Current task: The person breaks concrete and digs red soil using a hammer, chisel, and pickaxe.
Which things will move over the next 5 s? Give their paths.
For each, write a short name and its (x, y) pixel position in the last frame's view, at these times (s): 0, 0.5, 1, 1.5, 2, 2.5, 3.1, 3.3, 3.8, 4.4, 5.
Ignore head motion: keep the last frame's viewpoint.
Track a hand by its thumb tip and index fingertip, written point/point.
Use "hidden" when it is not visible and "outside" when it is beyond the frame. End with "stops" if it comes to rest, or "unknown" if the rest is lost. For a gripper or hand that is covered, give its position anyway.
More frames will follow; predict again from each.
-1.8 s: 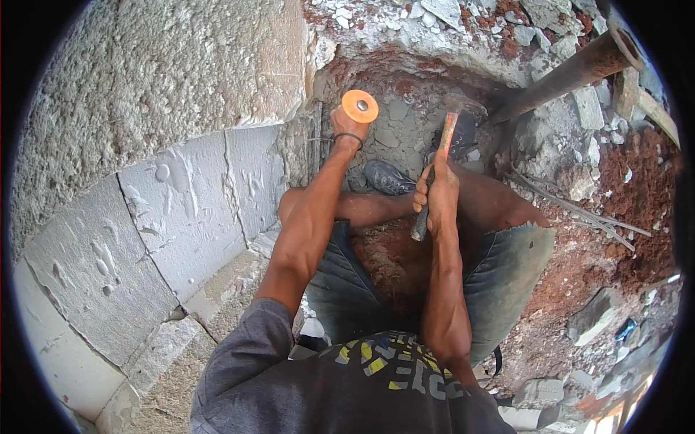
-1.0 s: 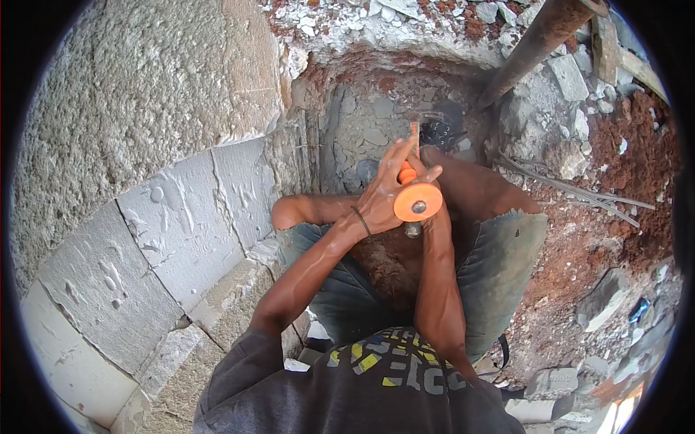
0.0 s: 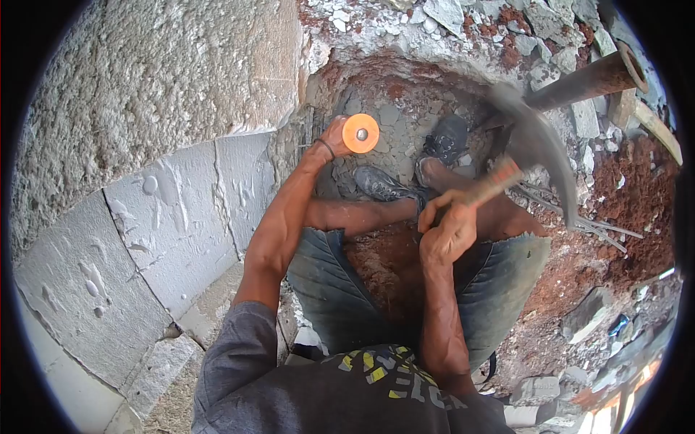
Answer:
chisel with orange hand guard: (359, 133) (339, 121) (399, 171) (356, 138) (342, 124) (339, 130) (379, 156) (368, 145) (359, 142) (353, 142) (395, 124)
claw hammer with orange handle: (489, 187) (446, 188) (533, 169) (491, 190) (376, 164) (386, 160) (476, 167) (474, 168) (406, 194) (389, 185) (478, 171)
left hand: (364, 141)/(361, 131) (346, 131)/(347, 115) (399, 178)/(401, 165) (357, 145)/(355, 134) (354, 132)/(355, 117) (348, 137)/(350, 123) (384, 163)/(383, 152) (372, 152)/(367, 141) (362, 148)/(359, 137) (362, 151)/(362, 137) (394, 127)/(398, 114)
right hand: (457, 203)/(435, 200) (426, 199)/(403, 187) (525, 190)/(478, 183) (466, 215)/(436, 199) (379, 178)/(385, 186) (386, 180)/(388, 193) (466, 185)/(435, 195) (465, 187)/(432, 199) (389, 205)/(383, 214) (386, 199)/(383, 213) (471, 188)/(442, 200)

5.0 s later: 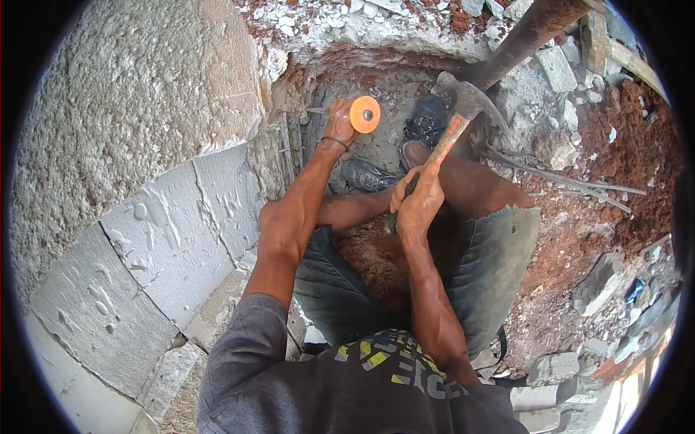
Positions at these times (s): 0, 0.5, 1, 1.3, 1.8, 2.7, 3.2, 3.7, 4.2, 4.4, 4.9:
chisel with orange hand guard: (364, 114) (347, 107) (337, 104) (337, 104) (333, 105) (365, 107) (361, 103) (358, 97) (352, 106) stops
claw hammer with orange handle: (444, 146) (390, 158) (444, 143) (411, 130) (371, 146) (426, 139) (463, 154) (412, 147) (384, 140) (386, 145) (408, 132)
left hand: (364, 118)/(365, 103) (354, 112)/(350, 99) (344, 107)/(337, 96) (341, 103)/(335, 93) (343, 107)/(334, 95) (371, 107)/(365, 101) (365, 101)/(358, 96) (363, 95)/(354, 92) (358, 102)/(351, 97) (356, 103)/(347, 98) (353, 102)/(344, 98)
right hand: (438, 165)/(412, 183) (384, 167)/(376, 186) (411, 166)/(385, 169) (381, 153)/(373, 166) (373, 161)/(373, 172) (423, 157)/(397, 176) (457, 166)/(420, 168) (394, 156)/(390, 162) (382, 155)/(376, 171) (379, 156)/(378, 167) (394, 151)/(385, 167)

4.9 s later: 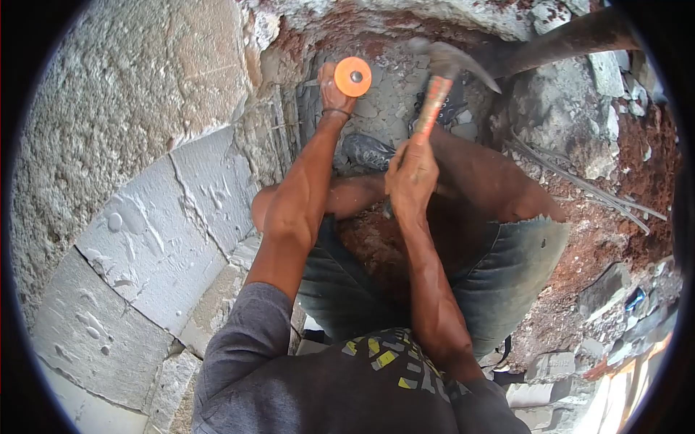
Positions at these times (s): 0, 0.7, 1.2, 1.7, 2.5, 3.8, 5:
chisel with orange hand guard: (352, 77) (348, 74) (373, 97) (335, 107) (329, 114) (311, 129) (319, 117)
claw hammer with orange handle: (428, 114) (429, 117) (428, 109) (428, 132) (368, 164) (345, 179) (358, 168)
left hand: (358, 72)/(348, 68) (355, 71)/(342, 67) (371, 102)/(365, 94) (339, 113)/(338, 97) (339, 119)/(338, 101) (323, 131)/(324, 120) (333, 125)/(333, 110)
right hand: (410, 136)/(397, 153) (396, 130)/(386, 148) (424, 122)/(409, 151) (415, 159)/(394, 183) (362, 176)/(366, 185) (348, 199)/(360, 201) (356, 189)/(365, 194)

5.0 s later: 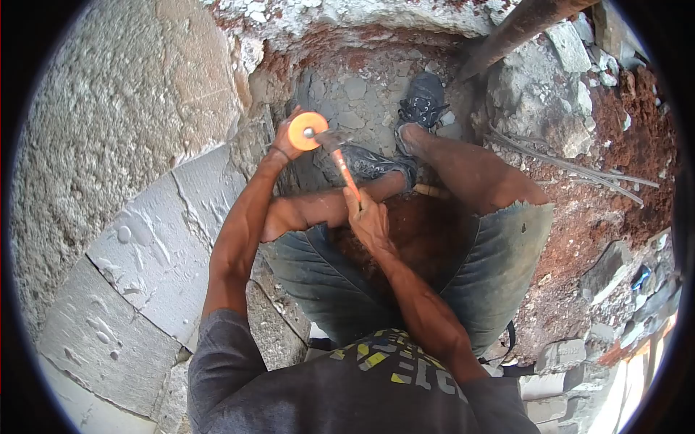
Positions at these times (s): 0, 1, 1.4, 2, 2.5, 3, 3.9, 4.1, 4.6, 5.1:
chisel with orange hand guard: (307, 131) (398, 193) (629, 314) (612, 223) hidden hidden hidden hidden hidden hidden
claw hammer with orange handle: (346, 176) (611, 234) (639, 357) hidden hidden hidden hidden hidden hidden hidden
long rusty digging bar: (515, 29) (515, 29) (515, 29) (522, 28) (519, 39) (500, 38) (332, 120) (339, 102) (330, 32) (368, 56)
left hand: (321, 138)/(320, 124) (432, 195)/(415, 174) (641, 336)/(648, 292) (622, 319)/(631, 299) (616, 272)/(614, 232) (491, 213)/(396, 171) (297, 129)/(285, 137) (315, 116)/(289, 119) (300, 85)/(280, 91) (297, 82)/(287, 97)
right hand: (346, 195)/(355, 199) (598, 302)/(581, 288) unknown

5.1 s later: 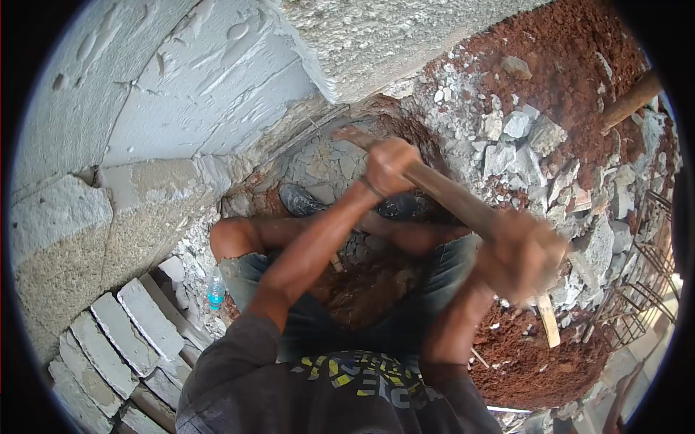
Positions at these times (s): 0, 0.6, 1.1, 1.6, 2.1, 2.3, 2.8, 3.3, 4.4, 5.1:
long rusty digging bar: (440, 189) (443, 190) (448, 204) (427, 190) (396, 156) (453, 207) (409, 176) (390, 162) (356, 161) (387, 174)
left hand: (416, 161)/(403, 156) (431, 173)/(417, 164) (438, 193)/(428, 185) (410, 173)/(402, 166) (383, 150)/(375, 146) (436, 189)/(426, 179) (390, 170)/(383, 164) (371, 161)/(373, 150) (351, 159)/(345, 155) (363, 165)/(365, 151)
right hand: (514, 239)/(514, 252) (586, 327)/(577, 330) (554, 287)/(552, 300) (491, 249)/(495, 256) (436, 170)/(448, 182) (550, 290)/(550, 303) (458, 202)/(463, 214) (426, 173)/(437, 184) (395, 167)/(408, 180) (428, 192)/(440, 203)

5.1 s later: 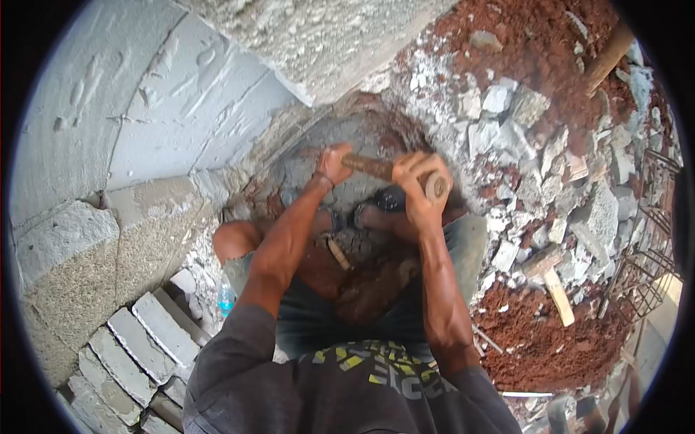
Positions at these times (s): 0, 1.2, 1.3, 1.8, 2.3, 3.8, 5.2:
long rusty digging bar: (369, 166) (339, 182) (359, 199) (377, 220) (359, 311) (617, 311) (617, 311)
left hand: (351, 162)/(352, 147) (338, 170)/(331, 168) (357, 183)/(352, 178) (369, 274)/(371, 252) (338, 241)/(369, 243) (338, 255)/(342, 253) (342, 254)/(343, 249)
right hand: (401, 177)/(415, 186) (343, 206)/(359, 215) (358, 238)/(376, 248) (390, 244)/(403, 254) (306, 394)/(334, 405) (529, 373)/(545, 355) (442, 376)/(473, 345)

